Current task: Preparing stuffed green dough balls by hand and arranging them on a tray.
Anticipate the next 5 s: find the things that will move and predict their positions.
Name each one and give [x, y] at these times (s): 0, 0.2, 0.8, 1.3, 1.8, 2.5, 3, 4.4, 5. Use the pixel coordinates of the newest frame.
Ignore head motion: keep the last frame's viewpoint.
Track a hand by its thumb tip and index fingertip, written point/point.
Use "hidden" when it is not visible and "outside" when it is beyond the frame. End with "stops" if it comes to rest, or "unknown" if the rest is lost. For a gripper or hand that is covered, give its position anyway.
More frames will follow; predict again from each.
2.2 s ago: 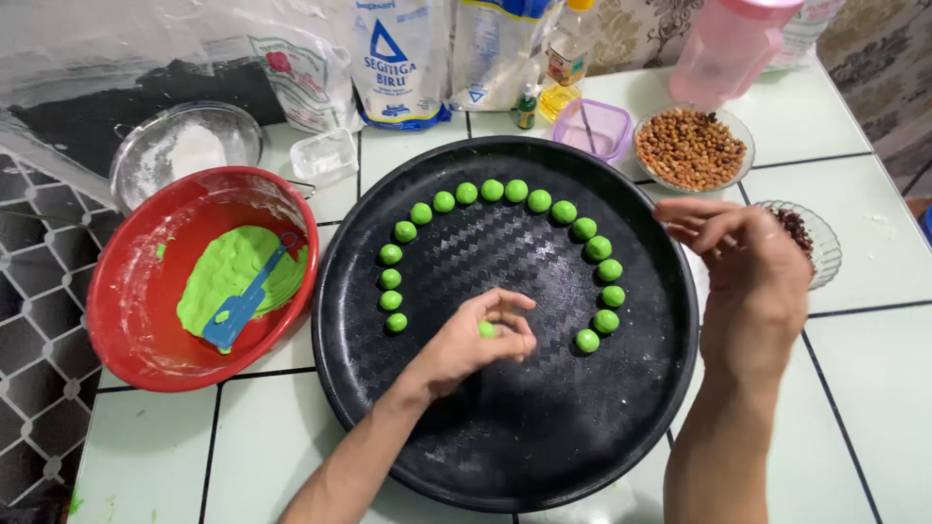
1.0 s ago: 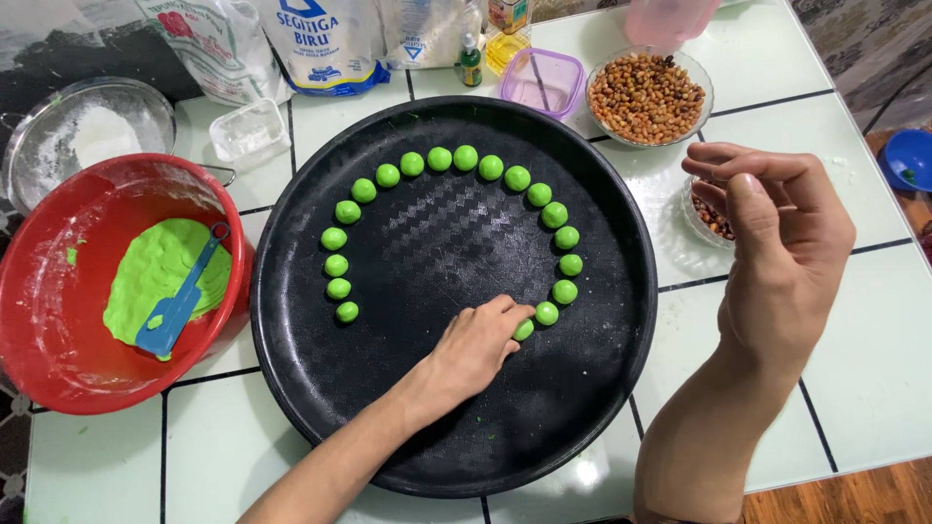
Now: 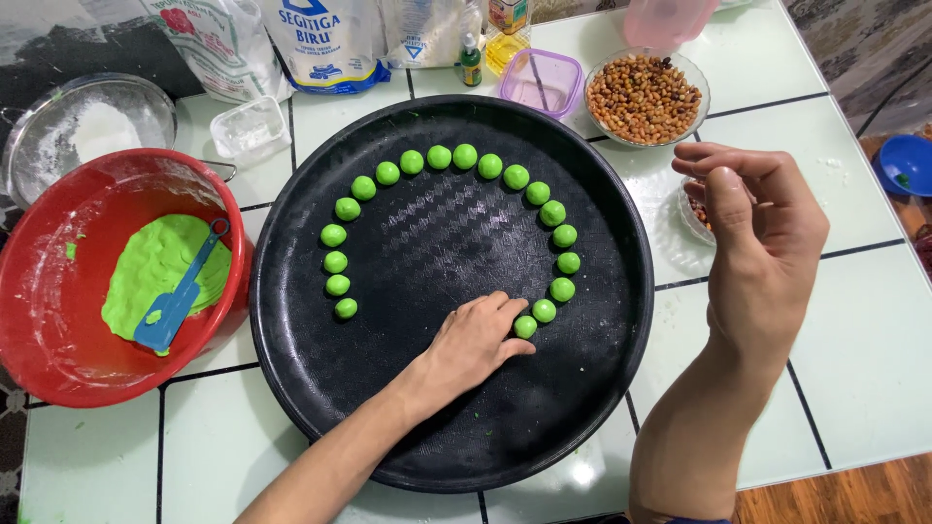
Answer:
large lump of green dough: [163, 275] [163, 275] [163, 275] [163, 275] [163, 275] [163, 275] [163, 275] [119, 281] [121, 266]
blue spatula: [178, 295] [178, 295] [178, 295] [178, 295] [178, 295] [178, 295] [178, 295] hidden [176, 255]
left hand: [532, 353]/[522, 314] [524, 342]/[517, 317] [483, 347]/[472, 340] [525, 282]/[503, 192] [548, 146]/[526, 105] [386, 123]/[386, 118] [229, 262]/[229, 232] [153, 261]/[156, 227] [124, 225]/[113, 209]
right hand: [719, 167]/[703, 171] [704, 166]/[677, 200] [576, 217]/[574, 209] [553, 157]/[558, 113] [532, 135]/[532, 58] [420, 89]/[418, 73] [189, 229]/[163, 224] [202, 252]/[176, 218] [189, 244]/[170, 227]

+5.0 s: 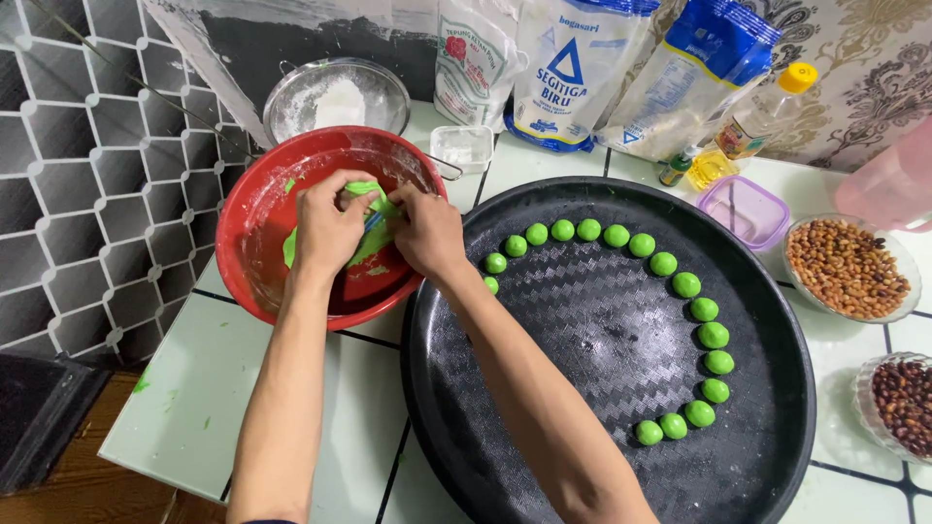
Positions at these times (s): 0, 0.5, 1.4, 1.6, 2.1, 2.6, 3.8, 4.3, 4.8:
small piece of green dough: hidden hidden [321, 185] [353, 189] [330, 191] [393, 215] [665, 341] [644, 345] [615, 299]
blue spatula: [370, 224] [360, 239] [359, 244] [355, 250] [351, 263] stops
left hand: [373, 191]/[375, 177] [362, 187]/[364, 176] [330, 186]/[342, 170] [360, 193]/[374, 169] [315, 170]/[333, 178] [397, 203]/[430, 215] [656, 342]/[669, 321] [624, 327]/[622, 321] [611, 313]/[607, 286]
right hand: [396, 222]/[390, 203] [394, 220]/[388, 215] [391, 209]/[389, 207] [377, 214]/[382, 196] [388, 225]/[385, 207] [515, 299]/[490, 257] [670, 348]/[679, 293] [670, 356]/[671, 319] [712, 361]/[752, 290]

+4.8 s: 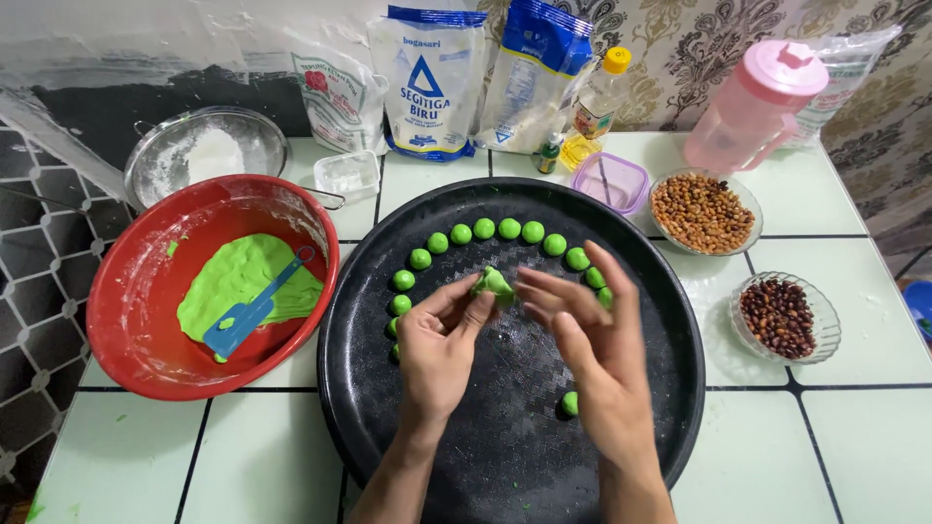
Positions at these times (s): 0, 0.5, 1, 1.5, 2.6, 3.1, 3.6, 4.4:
small piece of green dough: [494, 284] [531, 320] [526, 329] [538, 292] [529, 330] [521, 286] [513, 312] [531, 325]
left hand: [490, 298]/[486, 274] [541, 335]/[537, 294] [531, 329]/[539, 318] [529, 311]/[533, 278] [532, 326]/[542, 312] [509, 304]/[518, 266] [500, 311]/[520, 290] [540, 334]/[544, 310]
right hand: [561, 319]/[584, 248] [537, 325]/[548, 285] [525, 338]/[543, 290] [563, 318]/[589, 243] [530, 331]/[560, 290] [538, 334]/[552, 255] [514, 334]/[528, 268] [524, 331]/[545, 281]

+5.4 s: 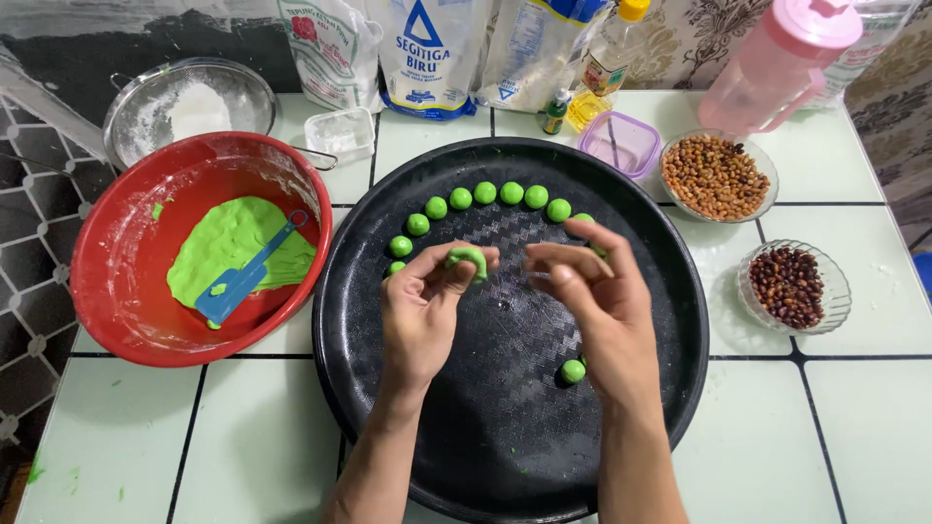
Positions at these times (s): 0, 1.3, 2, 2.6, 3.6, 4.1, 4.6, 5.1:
small piece of green dough: [469, 261] [500, 280] [508, 271] [528, 293] [501, 252] [519, 278] [525, 288] [514, 276]
left hand: [478, 262]/[487, 252] [485, 269]/[491, 257] [501, 270]/[510, 240] [538, 303]/[540, 256] [485, 254]/[510, 229] [487, 279]/[535, 255] [500, 273]/[505, 267] [503, 271]/[512, 237]
right hand: [559, 271]/[571, 219] [522, 282]/[514, 228] [538, 278]/[533, 229] [522, 298]/[542, 218] [505, 297]/[531, 217] [513, 289]/[529, 235] [531, 296]/[544, 256] [528, 279]/[547, 217]

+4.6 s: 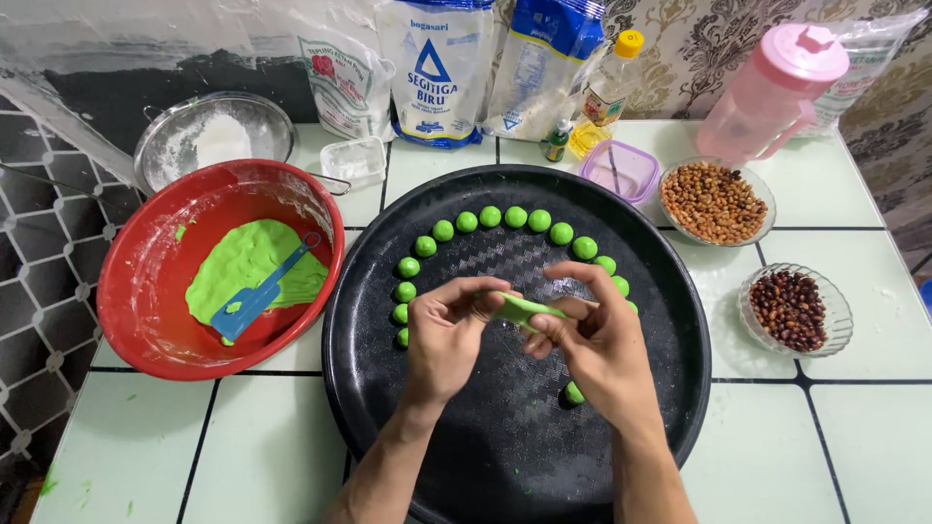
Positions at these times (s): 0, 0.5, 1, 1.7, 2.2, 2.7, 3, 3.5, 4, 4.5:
small piece of green dough: [527, 310] [517, 299] [507, 288] [526, 301] [543, 277] [494, 290] [529, 306] [518, 296] [480, 283] [521, 310]
left hand: [504, 295]/[508, 290] [507, 294]/[515, 262] [495, 286]/[496, 264] [523, 302]/[525, 273] [520, 298]/[532, 270] [495, 286]/[506, 275] [494, 297]/[516, 247] [498, 284]/[518, 277] [483, 280]/[497, 264] [537, 319]/[533, 264]
right hand: [533, 318]/[545, 280] [529, 300]/[547, 242] [547, 303]/[553, 256] [522, 319]/[537, 261] [563, 281]/[568, 238] [530, 308]/[537, 255] [529, 314]/[544, 251] [536, 300]/[549, 259] [565, 290]/[573, 258] [521, 315]/[532, 249]

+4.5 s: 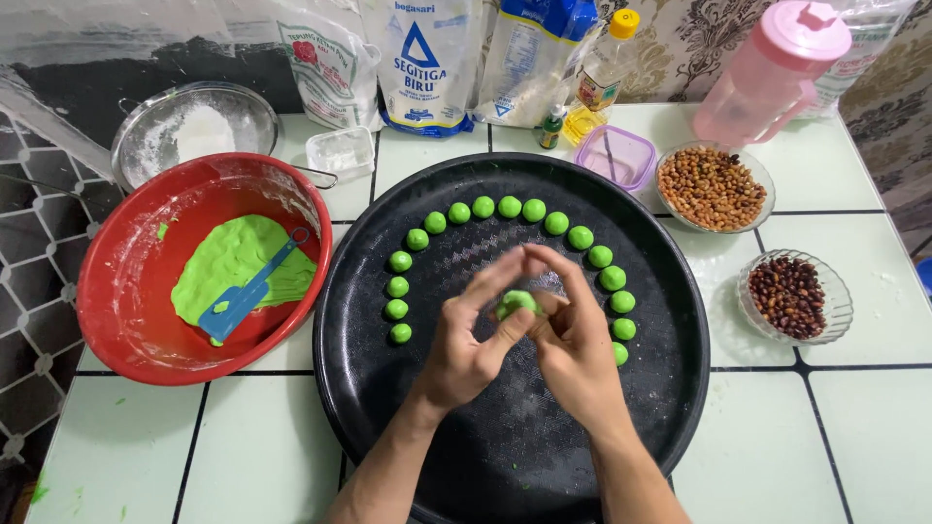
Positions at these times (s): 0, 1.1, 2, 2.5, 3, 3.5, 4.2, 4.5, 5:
small piece of green dough: [517, 304] [500, 283] [524, 307] [520, 275] [473, 282] [525, 303] [496, 269] [476, 281] [533, 274]
left hand: [534, 314]/[530, 256] [492, 282]/[518, 261] [530, 319]/[544, 279] [478, 273]/[518, 252] [458, 268]/[493, 275] [524, 311]/[519, 248] [490, 283]/[496, 248] [478, 272]/[498, 266] [506, 292]/[496, 238]
right hand: [517, 309]/[528, 240] [511, 306]/[524, 239] [512, 323]/[536, 245] [558, 276]/[557, 233] [531, 295]/[541, 243] [511, 313]/[534, 243] [549, 313]/[527, 235] [520, 299]/[509, 268] [539, 283]/[539, 242]

